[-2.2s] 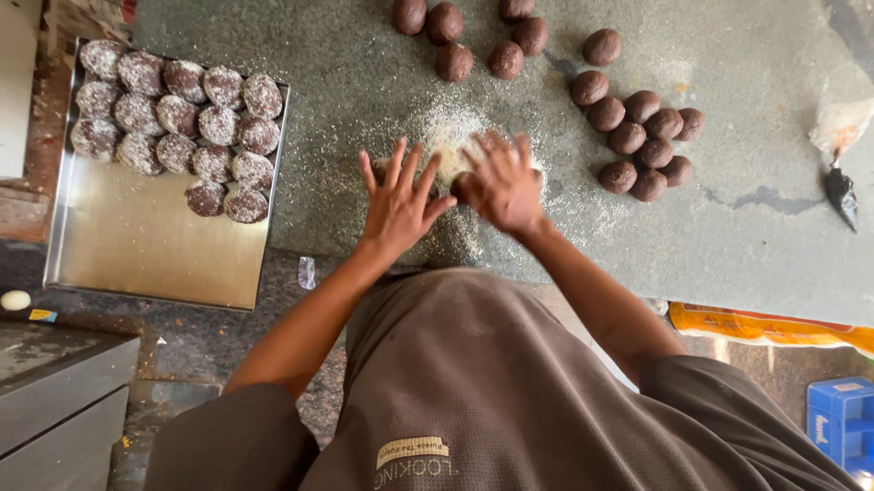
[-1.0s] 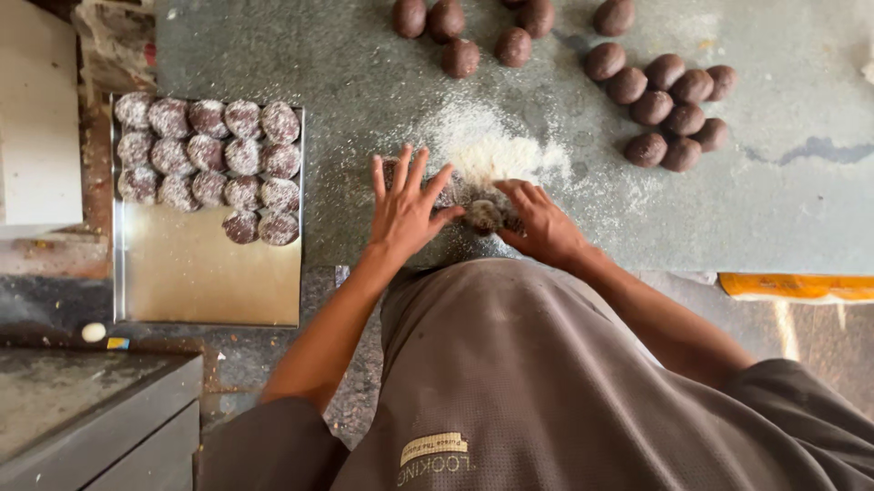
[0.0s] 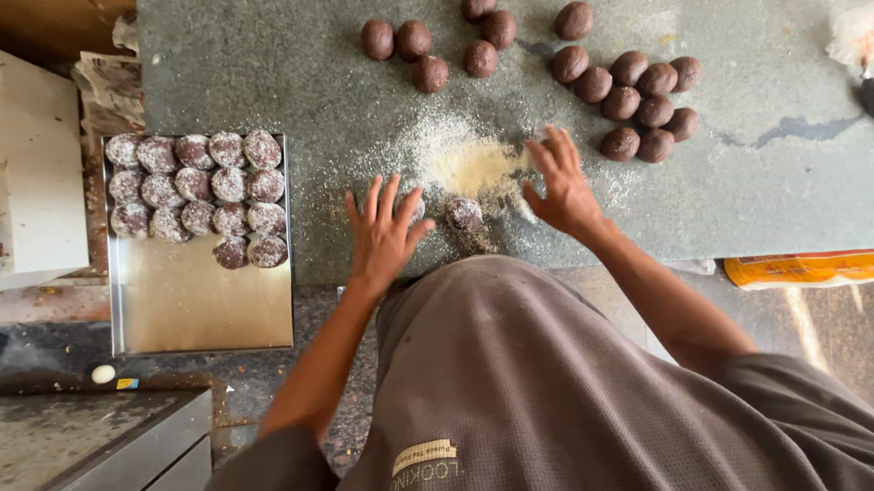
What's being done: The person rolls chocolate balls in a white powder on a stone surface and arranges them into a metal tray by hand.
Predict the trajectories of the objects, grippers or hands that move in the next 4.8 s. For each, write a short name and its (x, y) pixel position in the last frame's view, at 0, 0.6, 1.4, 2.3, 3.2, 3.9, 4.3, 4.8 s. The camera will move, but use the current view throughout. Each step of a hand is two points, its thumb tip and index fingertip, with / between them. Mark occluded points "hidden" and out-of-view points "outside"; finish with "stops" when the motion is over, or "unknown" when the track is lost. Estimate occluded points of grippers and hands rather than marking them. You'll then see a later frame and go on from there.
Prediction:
chocolate ball: hidden hidden (199, 270) (222, 252) (166, 231) stops
chocolate ball: (412, 209) (416, 202) (226, 281) (218, 240) stops
chocolate ball: (463, 214) (465, 209) (501, 202) (418, 209) (264, 275) (279, 255) stops
chocolate ball: hidden hidden hidden (443, 227) (241, 265) (240, 258) stops
chocolate ball: (429, 74) (429, 74) (429, 74) (429, 74) (429, 74) (429, 74) (458, 59) (447, 83)
chocolate ball: (620, 143) (620, 143) (620, 143) (620, 143) (620, 143) (620, 143) (657, 123) (654, 120)
left hand: (431, 224)/(414, 189) (436, 225)/(414, 182) (144, 277)/(170, 274) (155, 312)/(177, 293) (194, 272)/(205, 267) (452, 94)/(427, 58) (491, 102)/(480, 55) (521, 59)/(500, 2)
right hand: (527, 187)/(531, 145) (467, 234)/(461, 189) (515, 226)/(485, 196) (408, 244)/(390, 208) (383, 147)/(379, 120) (601, 125)/(655, 85) (635, 144)/(657, 108) (628, 157)/(649, 121)

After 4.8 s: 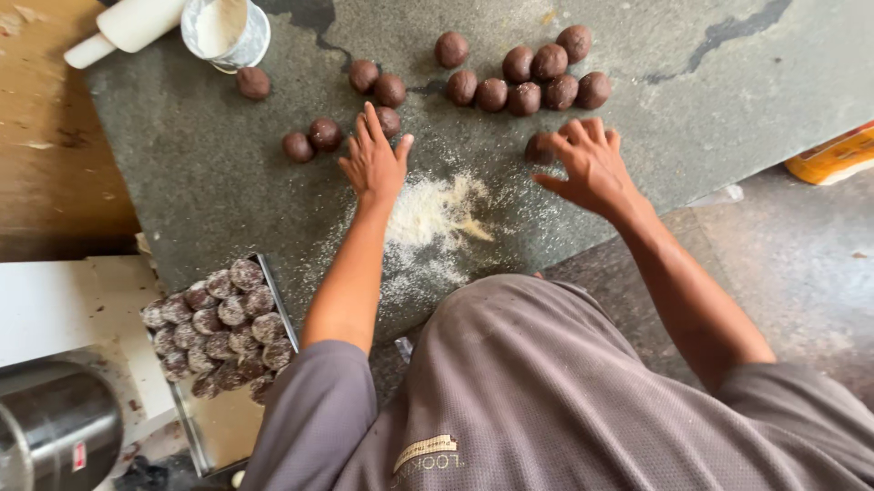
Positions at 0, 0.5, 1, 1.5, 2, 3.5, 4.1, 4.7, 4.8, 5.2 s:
chocolate ball: (361, 185) (362, 206) (362, 226) (394, 232) (365, 272) (361, 195) (405, 264) (243, 435) (254, 408) (254, 405)
chocolate ball: (386, 121) (366, 160) (416, 197) (463, 233) hidden (430, 176) (426, 248) (308, 316) (245, 358) (239, 428)
chocolate ball: (541, 147) (533, 183) (519, 187) (522, 177) (519, 192) (519, 192) (519, 192) (519, 192) (519, 192) (508, 190)
chocolate ball: hidden (552, 195) (529, 204) (536, 192) (548, 193) (548, 193) (548, 193) (548, 193) hidden hidden
left hand: (411, 138)/(368, 105) (385, 173)/(354, 147) (422, 190)/(402, 171) (471, 233)/(460, 199) (407, 307)/(385, 277) (360, 196)/(338, 178) (420, 277)/(399, 245) (222, 431)/(221, 434) (229, 431)/(237, 423) (216, 454)/(222, 434)
right hand: (540, 185)/(544, 145) (534, 206)/(539, 164) (514, 203)/(529, 179) (522, 192)/(535, 168) (448, 264)/(438, 218) (416, 185)/(414, 158) (423, 258)/(405, 232) (302, 347)/(282, 328) (235, 396)/(208, 378) (246, 443)/(212, 451)

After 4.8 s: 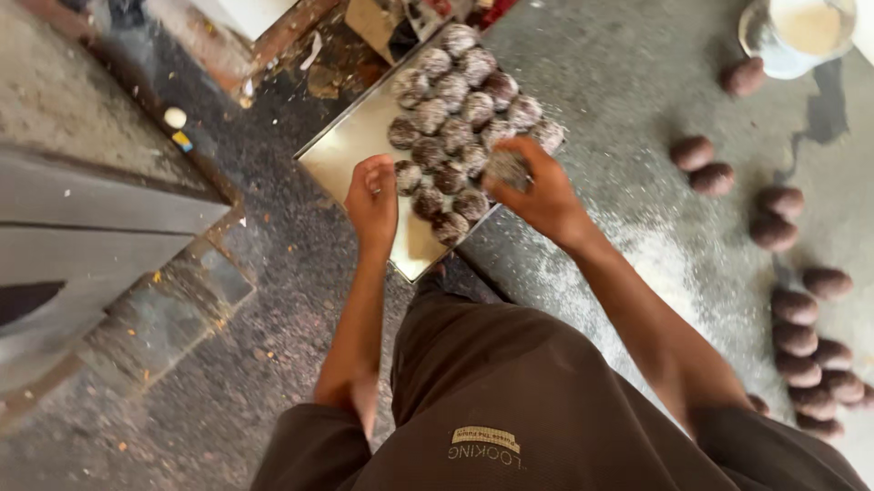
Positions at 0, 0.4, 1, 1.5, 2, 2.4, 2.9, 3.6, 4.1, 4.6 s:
chocolate ball: (508, 169) (391, 174) (402, 150) stops
chocolate ball: (755, 405) (763, 390) (776, 367) (787, 346) (752, 286) (726, 242) (697, 227) (657, 208) (644, 237) hidden
chocolate ball: hidden hidden hidden hidden (735, 350) (740, 343) (747, 334) (702, 281) (672, 245) hidden
left hand: (389, 166)/(385, 164) (365, 164)/(369, 154) (553, 129)/(542, 106) (740, 296)/(723, 291) (716, 332)/(736, 322) (717, 212)/(736, 193) (755, 286)/(755, 257) (670, 167)/(663, 133) (625, 242)/(629, 207) (671, 294)/(691, 272)
right hand: (487, 186)/(495, 148) (397, 196)/(379, 165) (779, 380)/(802, 386) (733, 333)/(760, 331) (713, 356)/(745, 339) (773, 285)/(804, 274) (747, 326)/(781, 315) (743, 205)/(777, 189) (635, 260)/(647, 236) (652, 325)/(684, 305)

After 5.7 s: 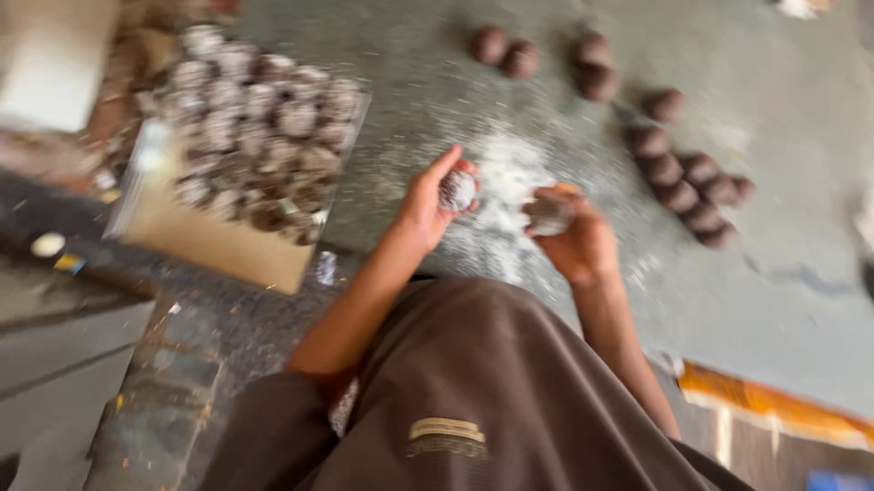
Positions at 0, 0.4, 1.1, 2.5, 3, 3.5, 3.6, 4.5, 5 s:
chocolate ball: (456, 190) (150, 221) (154, 231) hidden hidden (154, 163) stops
chocolate ball: (549, 214) (480, 202) (176, 200) hidden hidden (163, 131) stops
chocolate ball: (489, 45) (489, 45) (489, 45) (477, 64) hidden hidden hidden (423, 212) (462, 214)
chocolate ball: (519, 59) (519, 59) (519, 59) hidden (531, 117) (506, 142) (499, 182) (477, 206) (464, 220)
chocolate ball: (647, 140) (647, 140) (647, 140) (647, 140) (632, 168) (616, 228) (622, 259) (599, 272) (591, 266)
chocolate ball: (661, 168) (661, 168) (661, 168) (661, 168) (642, 208) (622, 252) (611, 284) (598, 296) (591, 289)
left hand: (453, 147)/(465, 163) (121, 194)/(140, 191) (142, 223)/(140, 203) (577, 108)/(568, 67) (540, 160)/(553, 104) (515, 163)/(500, 130) (516, 215)/(502, 173) (499, 264)/(492, 227) (475, 245)/(476, 202)
right hand: (577, 194)/(556, 187) (471, 194)/(467, 178) (176, 215)/(151, 192) (671, 211)/(693, 192) (624, 194)/(653, 156) (606, 247)/(633, 219) (605, 269)/(636, 245) (589, 287)/(619, 262) (579, 279)/(607, 253)

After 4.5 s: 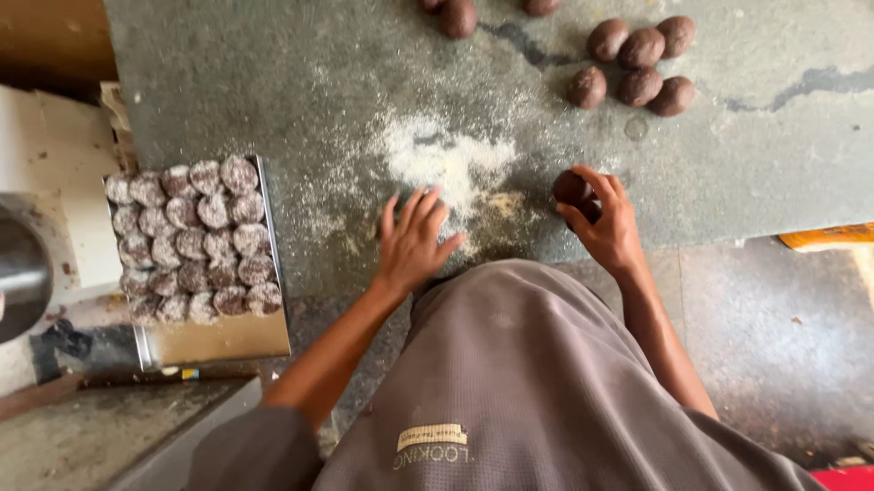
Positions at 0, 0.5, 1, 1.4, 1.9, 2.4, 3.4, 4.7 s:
chocolate ball: (386, 225) (423, 206) (459, 186) (487, 171) (457, 177) (426, 184) hidden (212, 216)
chocolate ball: (420, 196) (416, 216) (442, 178) (540, 184) (492, 198) (444, 213) hidden (249, 224)
chocolate ball: (571, 188) (559, 188) (577, 186) (694, 153) (691, 156) (690, 153) (665, 153) (665, 158)
chocolate ball: (586, 211) (575, 209) (591, 205) (693, 179) (685, 183) (687, 179) (664, 175) (655, 181)
left hand: (465, 239)/(445, 207) (432, 235)/(413, 195) (465, 192)/(445, 157) (573, 216)/(560, 179) (508, 242)/(497, 205) (459, 215)/(438, 172) (433, 187)/(410, 162) (182, 217)/(205, 217)
right hand: (563, 211)/(579, 170) (550, 209)/(563, 168) (571, 206)/(581, 167) (686, 180)/(711, 144) (680, 177)/(708, 143) (676, 167)/(707, 136) (653, 166)/(685, 133) (654, 166)/(680, 137)

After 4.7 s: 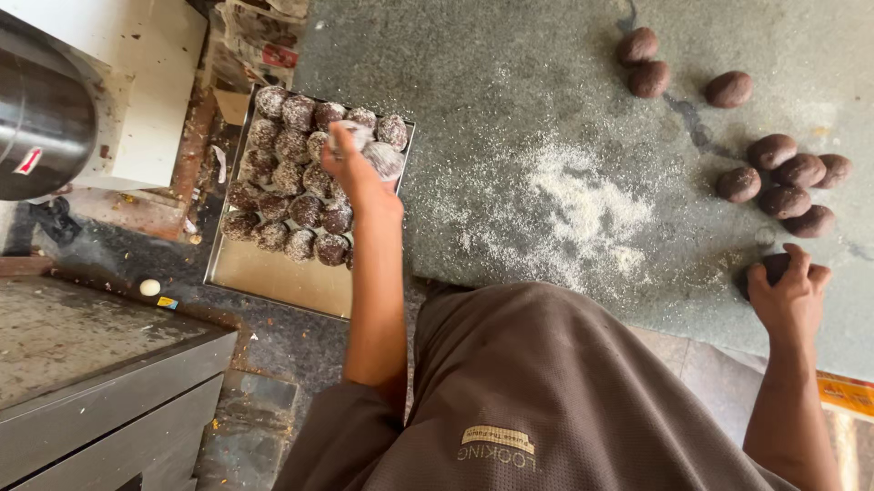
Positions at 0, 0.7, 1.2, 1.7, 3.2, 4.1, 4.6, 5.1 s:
chocolate ball: (381, 161) (376, 139) stops
chocolate ball: (774, 267) (768, 270) (596, 162) hidden hidden (649, 240) hidden hidden
chocolate ball: (751, 284) (749, 296) (605, 184) hidden hidden (599, 246) hidden hidden
left hand: (334, 127)/(339, 136) (318, 138)/(304, 147) (504, 185)/(488, 165) (492, 191)/(476, 175) (482, 177)/(466, 164) (614, 262)/(616, 231) (627, 254)/(636, 223) (579, 279)/(588, 238)
right hand: (757, 270)/(791, 254) (752, 275)/(783, 254) (594, 187)/(589, 148) (578, 219)/(595, 187) (553, 151)/(564, 123) (639, 245)/(638, 225) (630, 249)/(641, 212) (641, 293)/(651, 258)

